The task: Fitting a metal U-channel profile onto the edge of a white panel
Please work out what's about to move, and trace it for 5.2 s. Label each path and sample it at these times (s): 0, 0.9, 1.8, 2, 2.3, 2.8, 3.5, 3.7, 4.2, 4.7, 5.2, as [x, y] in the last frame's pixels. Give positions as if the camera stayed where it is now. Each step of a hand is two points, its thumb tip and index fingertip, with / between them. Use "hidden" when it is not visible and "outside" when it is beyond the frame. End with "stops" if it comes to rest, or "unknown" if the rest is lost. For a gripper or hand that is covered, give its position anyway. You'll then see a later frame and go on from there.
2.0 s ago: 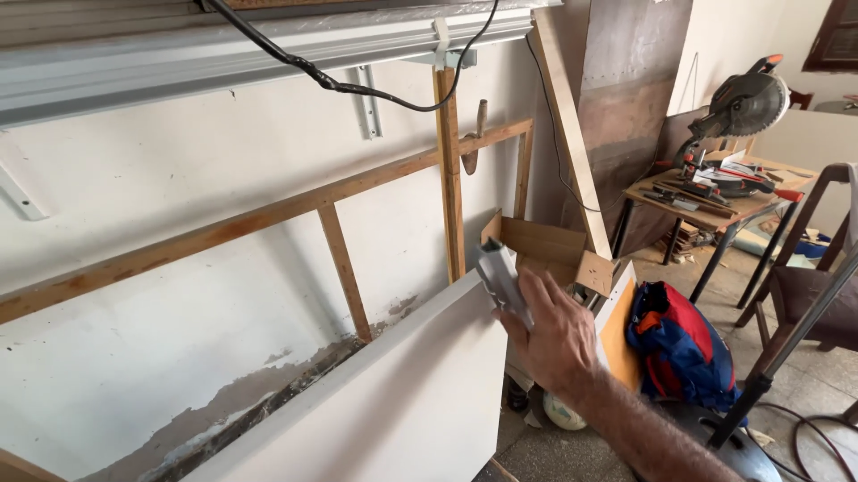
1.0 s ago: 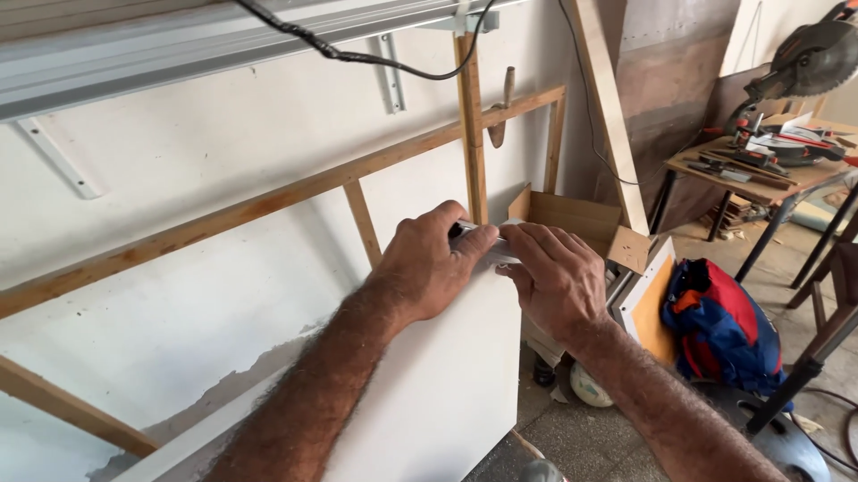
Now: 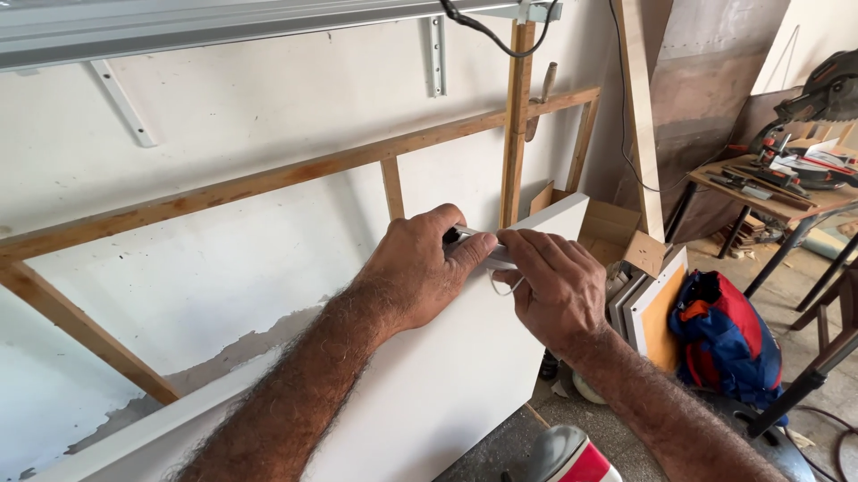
short aluminium channel profile: [488, 250] [316, 336] [74, 472] [113, 460] [212, 408] [89, 460] outside outside outside [76, 464] [223, 371]
left hand: [486, 233]/[461, 249] [277, 332]/[270, 346] outside outside/[4, 473] [130, 421]/[113, 424] outside outside outside outside outside [132, 352]/[157, 313]
right hand: [489, 271]/[502, 237] [335, 350]/[342, 311] [138, 478]/[143, 418] [178, 467]/[181, 410] [278, 410]/[277, 370] [171, 454]/[172, 420] outside/[45, 458] outside/[63, 454] outside [159, 459]/[173, 427] [266, 389]/[290, 362]

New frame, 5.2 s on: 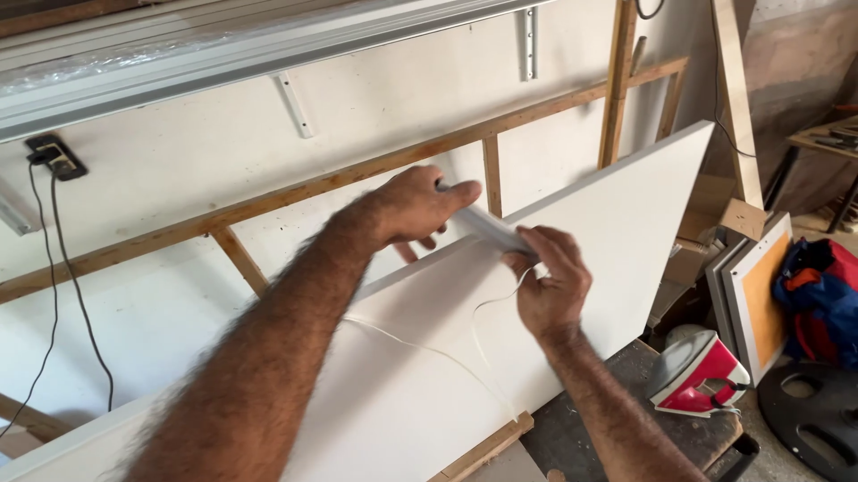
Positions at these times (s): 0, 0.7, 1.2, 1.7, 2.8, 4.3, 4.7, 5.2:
short aluminium channel profile: [488, 228] [414, 291] [429, 277] [451, 266] [441, 297] [256, 350] [257, 368] [220, 374]
left hand: [478, 187]/[445, 193] [401, 254]/[363, 271] [423, 231]/[385, 250] [440, 218]/[401, 239] [422, 258]/[411, 271] [226, 333]/[196, 385] [226, 343]/[184, 387] [190, 356]/[146, 399]
right hand: [500, 251]/[518, 231] [431, 310]/[445, 291] [439, 303]/[458, 287] [455, 285]/[475, 275] [435, 319]/[449, 285] [291, 361]/[287, 338] [288, 382]/[288, 352] [270, 380]/[261, 361]

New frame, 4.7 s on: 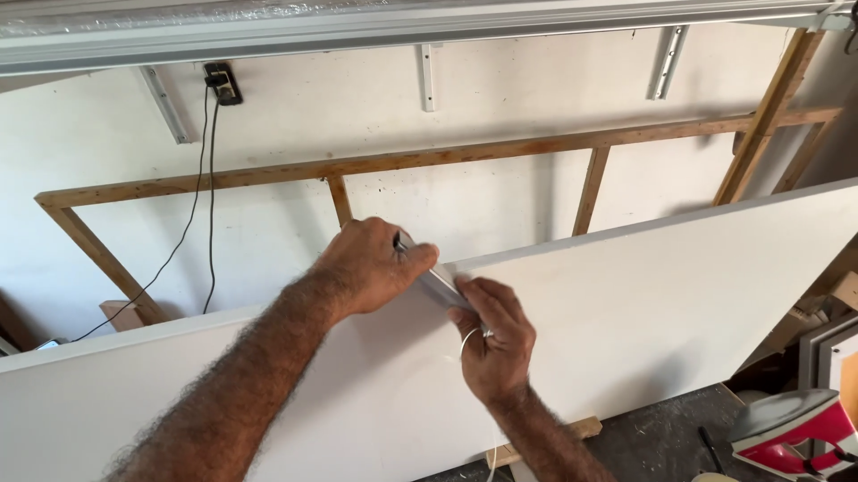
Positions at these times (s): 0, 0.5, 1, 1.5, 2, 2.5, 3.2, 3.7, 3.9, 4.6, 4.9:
short aluminium channel profile: [441, 284] [413, 279] [390, 290] [356, 301] [326, 294] [301, 311] [259, 322] [223, 322] [218, 326] [172, 333] [153, 340]
left hand: [431, 254]/[391, 279] [404, 255]/[365, 280] [383, 262]/[335, 287] [346, 272]/[294, 292] [311, 272]/[262, 300] [283, 278]/[232, 304] [244, 294]/[190, 322] [200, 293]/[142, 318] [195, 298]/[138, 320] [146, 303]/[91, 332] [130, 307]/[74, 335]
right hand: [452, 305]/[462, 279] [438, 299]/[441, 279] [418, 310]/[418, 287] [389, 316]/[386, 295] [356, 311]/[355, 291] [339, 324]/[329, 301] [313, 340]/[295, 319] [283, 339]/[262, 317] [278, 349]/[252, 326] [232, 351]/[210, 328] [211, 360]/[189, 337]

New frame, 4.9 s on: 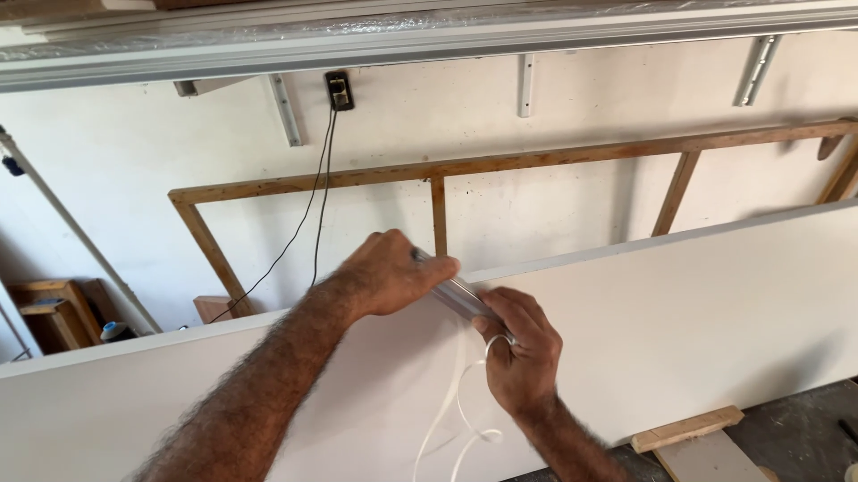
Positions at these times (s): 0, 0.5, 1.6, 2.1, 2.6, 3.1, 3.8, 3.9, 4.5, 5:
short aluminium channel profile: [459, 296] [430, 304] [357, 319] [298, 326] [333, 301] [298, 315] [232, 327] [229, 346] [159, 349] [124, 357]
large white panel: [442, 388] [442, 388] [442, 388] [442, 388] [442, 388] [297, 424] [239, 429] [241, 427] [274, 428] [253, 431]
left hand: [456, 262]/[404, 287] [424, 271]/[371, 292] [341, 288]/[283, 311] [287, 294]/[224, 323] outside outside outside outside outside outside
right hand: [488, 319]/[482, 295] [463, 323]/[456, 305] [404, 338]/[389, 318] [346, 348]/[331, 328] [356, 325]/[361, 295] [327, 336]/[323, 312] [259, 364]/[267, 334] [259, 374]/[260, 347] [200, 389]/[192, 360] [162, 394]/[155, 375]

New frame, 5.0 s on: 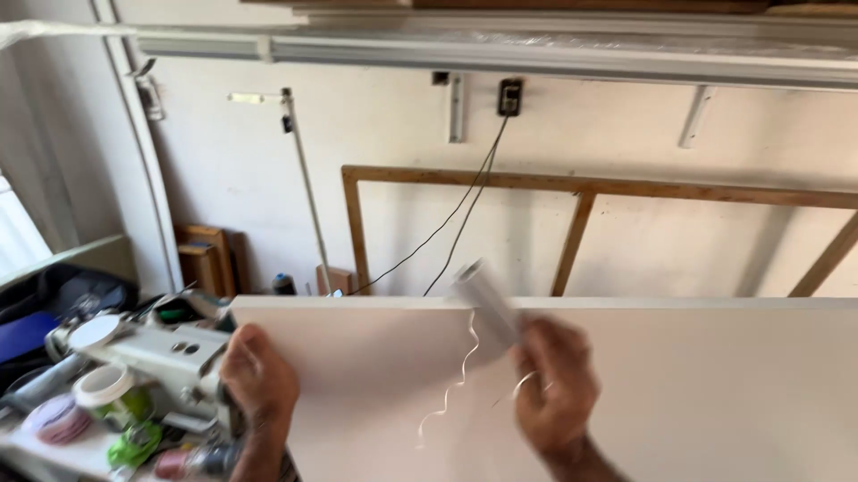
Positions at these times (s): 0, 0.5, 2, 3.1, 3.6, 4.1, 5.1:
short aluminium channel profile: [489, 305] [390, 329] [536, 437] [233, 364] [479, 413] [701, 458] outside
large white panel: [610, 395] [561, 390] [504, 399] [479, 400] [562, 389] [808, 386] outside
left hand: [245, 332]/[268, 353] [240, 332]/[263, 361] [239, 346]/[253, 375] [204, 365]/[263, 345] [273, 299]/[316, 290] [583, 322]/[578, 298] [745, 320]/[724, 307]
right hand: [525, 344]/[528, 326] [428, 365]/[425, 338] [520, 477]/[523, 416] [273, 405]/[259, 361] unknown

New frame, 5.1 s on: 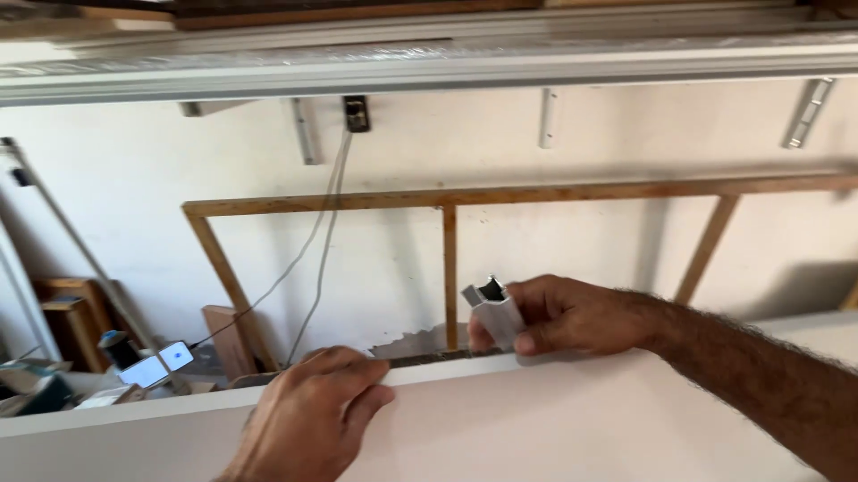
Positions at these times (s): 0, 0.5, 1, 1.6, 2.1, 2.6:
short aluminium channel profile: [496, 316] [453, 323] [440, 326] [435, 330] [407, 336] [426, 338]
large white panel: [509, 428] [469, 422] [448, 420] [444, 421] [417, 429] [417, 429]
left hand: [389, 389]/[388, 369] [363, 396]/[357, 368] [366, 394]/[360, 371] [367, 392]/[359, 369] [390, 342]/[397, 357] [394, 358]/[415, 331]
right hand: [516, 348]/[481, 342] [472, 316]/[437, 353] [457, 322]/[434, 360] [444, 326]/[437, 357] [435, 336]/[424, 345] [485, 330]/[444, 322]

